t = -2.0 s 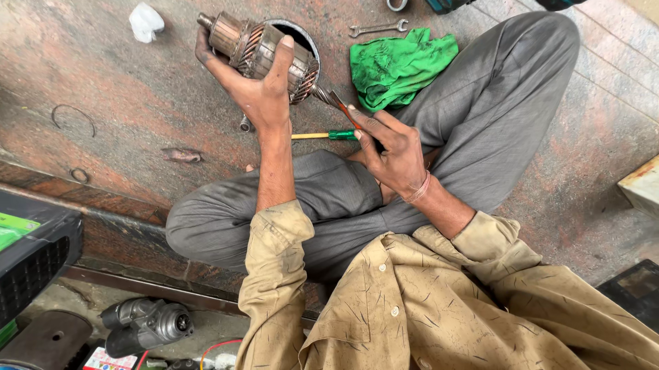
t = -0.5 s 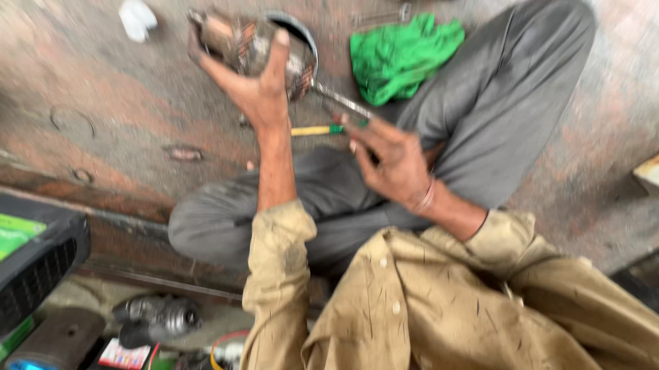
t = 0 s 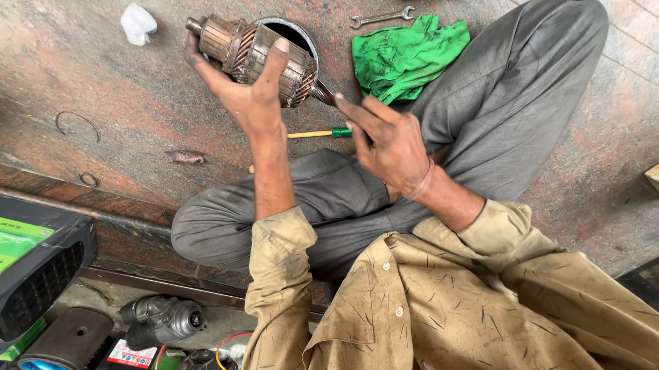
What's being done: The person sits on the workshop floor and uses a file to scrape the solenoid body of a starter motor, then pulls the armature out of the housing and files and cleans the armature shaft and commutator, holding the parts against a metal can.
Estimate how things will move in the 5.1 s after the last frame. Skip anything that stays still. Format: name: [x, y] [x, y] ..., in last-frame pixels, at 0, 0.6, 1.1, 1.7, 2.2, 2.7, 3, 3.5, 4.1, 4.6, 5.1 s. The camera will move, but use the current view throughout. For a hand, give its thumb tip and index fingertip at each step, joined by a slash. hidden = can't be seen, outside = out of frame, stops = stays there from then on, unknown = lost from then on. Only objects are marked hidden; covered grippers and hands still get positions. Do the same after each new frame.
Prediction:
orange saw blade file: [339, 105] [337, 119] [338, 125] [326, 105] [352, 124] [339, 109] [334, 101] [333, 108] [338, 112] [329, 102] [339, 113]
left hand: [281, 50]/[199, 27] [268, 71]/[208, 12] [254, 48]/[197, 16] [261, 52]/[202, 10] [256, 57]/[210, 14] [255, 28]/[207, 5] [252, 29]/[204, 2] [253, 30]/outside [246, 35]/outside [239, 39]/[186, 14] [245, 35]/outside
right hand: [354, 124]/[340, 97] [349, 144]/[335, 116] [347, 145]/[335, 118] [341, 137]/[329, 108] [360, 139]/[352, 115] [354, 132]/[342, 105] [351, 128]/[338, 100] [345, 134]/[334, 107] [350, 134]/[337, 104] [347, 133]/[333, 102] [353, 140]/[337, 110]

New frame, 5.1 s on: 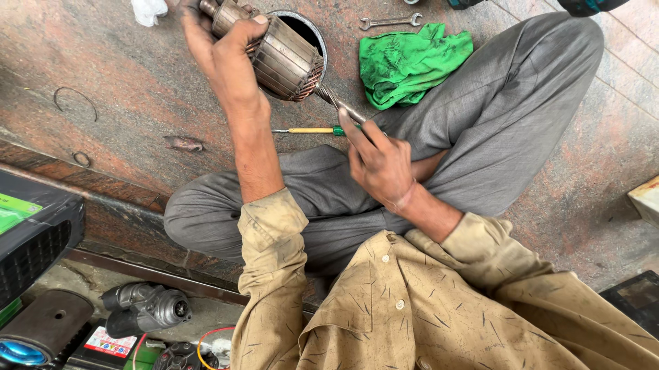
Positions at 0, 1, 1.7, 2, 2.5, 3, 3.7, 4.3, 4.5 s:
orange saw blade file: [341, 113] [356, 118] [353, 130] [361, 120] [353, 118] [352, 125] [349, 117] [343, 106] [346, 113]
left hand: [254, 28]/outside [248, 18]/outside [254, 18]/[227, 1] [254, 19]/outside [257, 22]/[226, 3] [251, 15]/outside [254, 21]/[220, 8] stops
right hand: [352, 140]/[339, 109] [367, 137]/[355, 111] [362, 145]/[353, 117] [367, 135]/[361, 109] [361, 135]/[350, 108] [363, 153]/[349, 119] [364, 141]/[354, 112] [359, 132]/[345, 102] [360, 142]/[346, 109]

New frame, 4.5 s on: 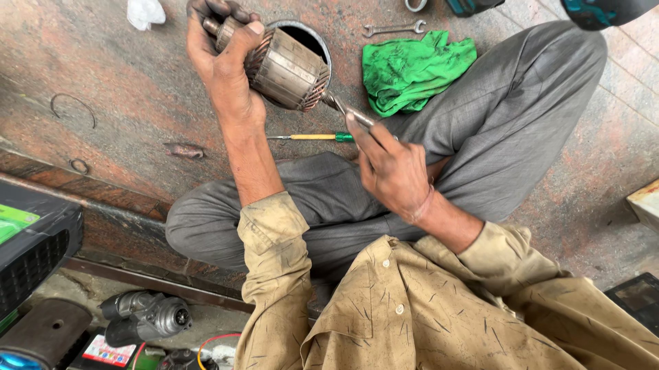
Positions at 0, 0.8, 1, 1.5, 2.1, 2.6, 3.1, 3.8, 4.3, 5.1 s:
orange saw blade file: [348, 119] [346, 116] [344, 115] [364, 124] [357, 126] [353, 127] [353, 127] [353, 124] [352, 121] [347, 130]
left hand: [254, 28]/[225, 14] [264, 19]/[230, 5] [260, 25]/[229, 2] [259, 26]/outside [263, 22]/[236, 5] [260, 23]/[231, 4] [260, 24]/[229, 3] [261, 23]/outside [260, 19]/[224, 1] [252, 24]/outside
right hand: [362, 149]/[348, 115] [358, 141]/[346, 111] [355, 142]/[344, 113] [373, 144]/[366, 115] [368, 146]/[359, 121] [358, 145]/[352, 119] [366, 154]/[354, 129] [368, 147]/[358, 122] [363, 144]/[351, 114] [354, 149]/[346, 120]

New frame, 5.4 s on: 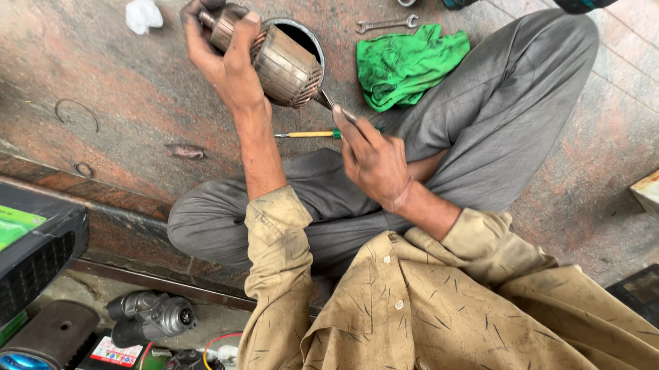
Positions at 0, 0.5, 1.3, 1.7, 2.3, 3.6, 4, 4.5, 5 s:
orange saw blade file: [335, 113] [346, 125] [335, 103] [338, 110] [338, 115] [348, 122] [346, 117] [340, 116] [356, 118]
left hand: [247, 20]/outside [266, 17]/outside [253, 24]/outside [253, 24]/[218, 0] [255, 20]/outside [256, 27]/[218, 4] [258, 9]/[230, 4] [253, 17]/[231, 0] [268, 9]/[225, 4]
right hand: [347, 140]/[337, 109] [360, 148]/[347, 120] [349, 125]/[337, 98] [348, 132]/[339, 105] [352, 148]/[339, 116] [358, 144]/[345, 116] [361, 141]/[346, 112] [351, 142]/[340, 112] [369, 141]/[361, 113]

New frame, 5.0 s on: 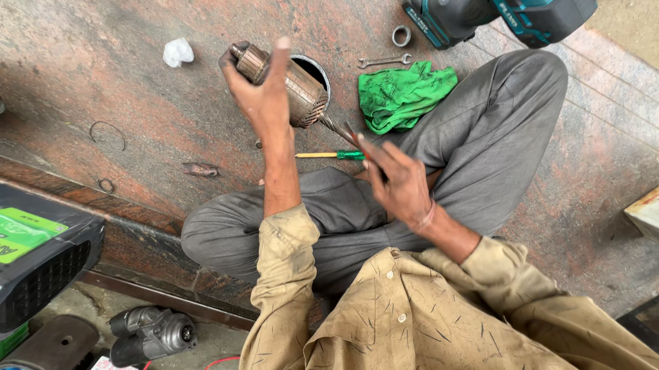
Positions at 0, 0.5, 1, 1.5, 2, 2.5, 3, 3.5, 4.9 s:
orange saw blade file: [357, 143] [358, 142] [350, 139] [349, 142] [348, 132] [332, 112] [412, 139] [441, 96] [361, 134]
green cloth rag: [403, 96] [403, 96] [403, 96] [403, 96] [403, 96] [403, 96] [403, 96] [411, 94] [390, 101]
left hand: [281, 51]/[245, 47] [277, 60]/[249, 44] [276, 58]/[250, 43] [277, 58]/[250, 41] [275, 56]/[249, 40] [275, 53]/[249, 38] [322, 77]/[292, 57] [396, 119]/[388, 106] [273, 92]/[244, 77]
right hand: [370, 164]/[361, 138] [365, 160]/[356, 133] [363, 162]/[351, 136] [362, 163]/[350, 137] [360, 151]/[349, 123] [352, 145]/[337, 115] [411, 145]/[410, 120] [441, 119]/[447, 90] [371, 147]/[366, 124]

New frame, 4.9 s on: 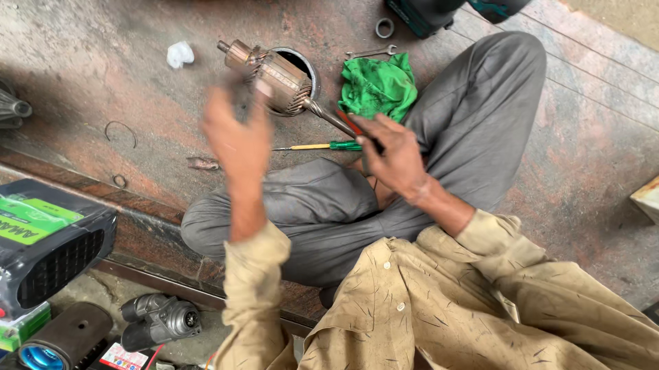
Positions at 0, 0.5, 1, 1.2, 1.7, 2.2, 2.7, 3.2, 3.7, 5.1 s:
metal armature with copper windings: [280, 82] [288, 87] stops
orange saw blade file: [352, 125] [340, 130] [337, 127] [339, 132] [340, 125] [355, 135] [351, 138] [347, 135] [344, 144] [336, 127]
left hand: [265, 88]/[239, 75] [257, 52]/[240, 41] [282, 53]/[216, 33] [296, 50]/[232, 28] [295, 47]/[249, 34] [287, 56]/[251, 42] [285, 59]/[254, 43] [283, 60]/[253, 43] [286, 52]/[250, 40] [277, 64]/[254, 40]
right hand: [363, 138]/[356, 115] [356, 152]/[342, 126] [348, 147]/[337, 123] [349, 149]/[338, 125] [349, 145]/[339, 125] [361, 145]/[355, 124] [358, 151]/[351, 132] [358, 152]/[350, 128] [355, 159]/[349, 143] [348, 149]/[339, 127]

